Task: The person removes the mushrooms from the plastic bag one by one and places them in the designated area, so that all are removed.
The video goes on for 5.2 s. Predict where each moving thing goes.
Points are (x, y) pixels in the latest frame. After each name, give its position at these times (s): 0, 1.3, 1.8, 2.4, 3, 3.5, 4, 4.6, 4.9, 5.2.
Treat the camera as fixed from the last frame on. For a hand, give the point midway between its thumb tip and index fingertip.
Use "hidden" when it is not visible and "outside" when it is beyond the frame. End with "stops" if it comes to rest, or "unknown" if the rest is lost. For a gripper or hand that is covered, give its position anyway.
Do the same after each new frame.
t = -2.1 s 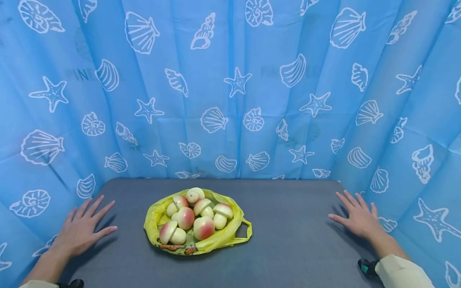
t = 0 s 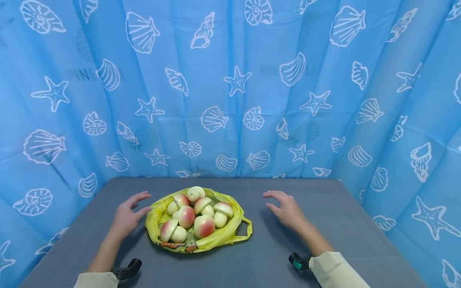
toy mushroom: (222, 214) (222, 214) (222, 214) (221, 213) (221, 213) (220, 213) (220, 208) (228, 195) (232, 190) (238, 184)
left hand: (156, 201) (169, 206) (168, 209) stops
right hand: (269, 201) (242, 182) (226, 196) (220, 207) (219, 213) (220, 213) (221, 208) (228, 195) (233, 189) (239, 184)

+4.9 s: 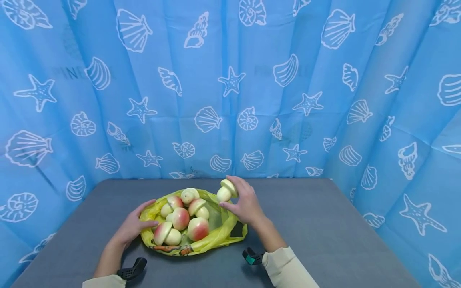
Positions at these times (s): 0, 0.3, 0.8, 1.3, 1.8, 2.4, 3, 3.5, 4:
toy mushroom: (227, 190) (233, 184) (244, 182) (248, 186) (249, 188) stops
right hand: (228, 190) (234, 185) (245, 181) (249, 185) (251, 186) (249, 188) (251, 186) (251, 186) (244, 194)

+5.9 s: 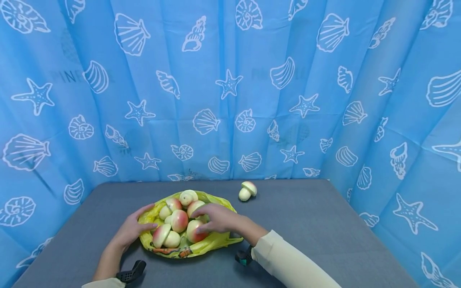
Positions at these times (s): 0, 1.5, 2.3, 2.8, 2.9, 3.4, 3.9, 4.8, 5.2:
toy mushroom: (196, 231) (197, 226) (217, 203) (235, 197) (237, 196) (248, 198) (258, 204) (263, 196) (262, 194)
right hand: (197, 225) (199, 224) (218, 201) (237, 197) (240, 196) (251, 198) (259, 200) (265, 191) (266, 189)

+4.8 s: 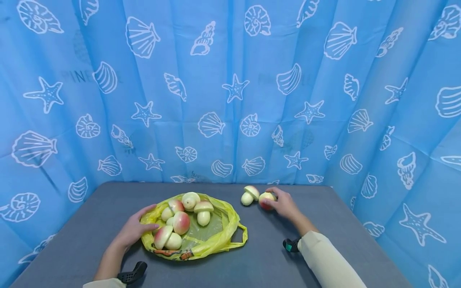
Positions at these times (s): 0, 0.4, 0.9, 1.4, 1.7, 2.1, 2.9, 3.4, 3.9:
right hand: (268, 196) (270, 193) (271, 191) (272, 191) (272, 187) (267, 182) (262, 176) (259, 176) (249, 178)

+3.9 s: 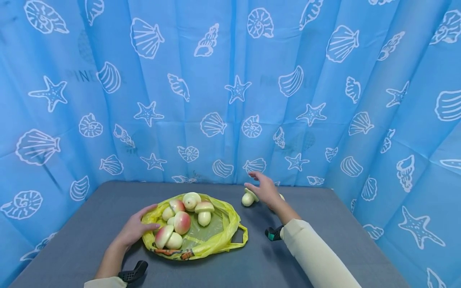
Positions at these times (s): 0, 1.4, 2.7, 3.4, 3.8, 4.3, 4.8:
toy mushroom: (205, 213) (205, 213) (202, 215) (207, 206) (217, 191) (233, 181) (259, 177)
right hand: (250, 179) (207, 199) (203, 217) (207, 206) (218, 192) (235, 181) (260, 177)

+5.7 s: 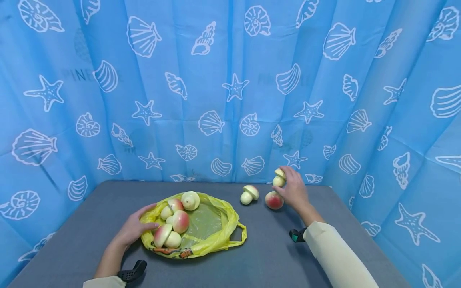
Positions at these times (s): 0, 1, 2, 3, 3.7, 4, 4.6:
toy mushroom: (279, 178) (290, 193) (284, 197) (280, 198) (280, 202) stops
right hand: (281, 177) (292, 190) (287, 195) (281, 195) (280, 187) (278, 184) (264, 179)

